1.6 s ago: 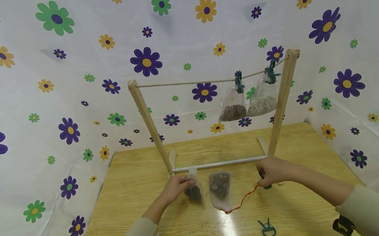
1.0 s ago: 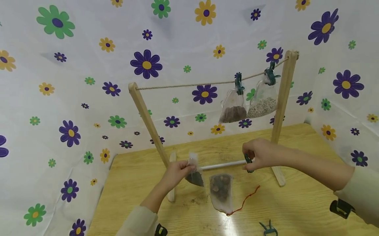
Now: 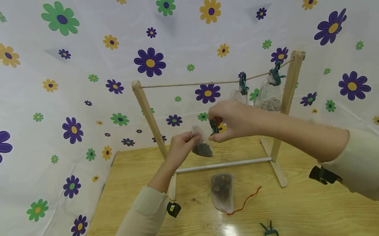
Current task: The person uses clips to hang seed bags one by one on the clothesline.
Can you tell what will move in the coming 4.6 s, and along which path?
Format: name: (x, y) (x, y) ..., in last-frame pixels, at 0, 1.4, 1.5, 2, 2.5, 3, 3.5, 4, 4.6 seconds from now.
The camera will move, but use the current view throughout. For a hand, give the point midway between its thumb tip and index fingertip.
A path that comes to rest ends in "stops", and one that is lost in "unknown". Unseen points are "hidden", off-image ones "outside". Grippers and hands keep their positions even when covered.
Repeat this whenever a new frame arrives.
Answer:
mesh bag of dark green seeds: (201, 144) (210, 113) stops
green plastic clip: (214, 127) (195, 79) (194, 78) (201, 87) (209, 85) stops
left hand: (192, 138) (202, 109) (201, 109) (201, 106) (203, 102) (204, 103) (198, 117) (194, 137) (202, 172)
right hand: (206, 131) (193, 70) (192, 69) (195, 78) (201, 79) (203, 80) (208, 103) (219, 131) (234, 169)

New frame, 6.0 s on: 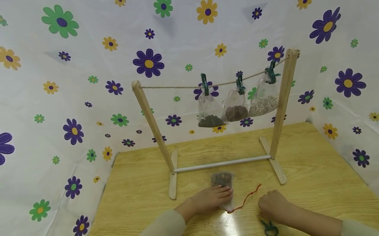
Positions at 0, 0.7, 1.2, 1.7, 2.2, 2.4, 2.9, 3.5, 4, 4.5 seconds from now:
seed bag with red drawstring: (223, 189) (223, 187) (223, 185) (218, 182) (208, 170) (202, 165) (191, 158) (186, 138) (181, 124) (181, 115)
green plastic clip: (269, 228) (270, 232) (274, 226) (255, 209) (247, 183) (244, 175) (227, 155) (196, 120) (183, 102) (169, 80)
left hand: (219, 197) (219, 194) (215, 188) (206, 174) (198, 157) (194, 154) (180, 144) (175, 124) (169, 108) (168, 98)
right hand: (254, 207) (253, 219) (254, 213) (247, 206) (239, 182) (237, 173) (220, 154) (193, 123) (182, 99) (171, 77)

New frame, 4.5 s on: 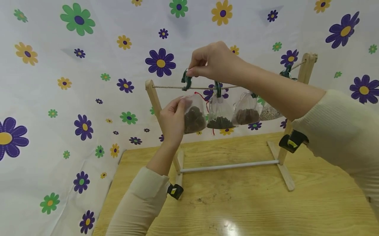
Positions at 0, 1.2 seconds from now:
green plastic clip: (187, 81) (192, 93)
right hand: (185, 77) (185, 88)

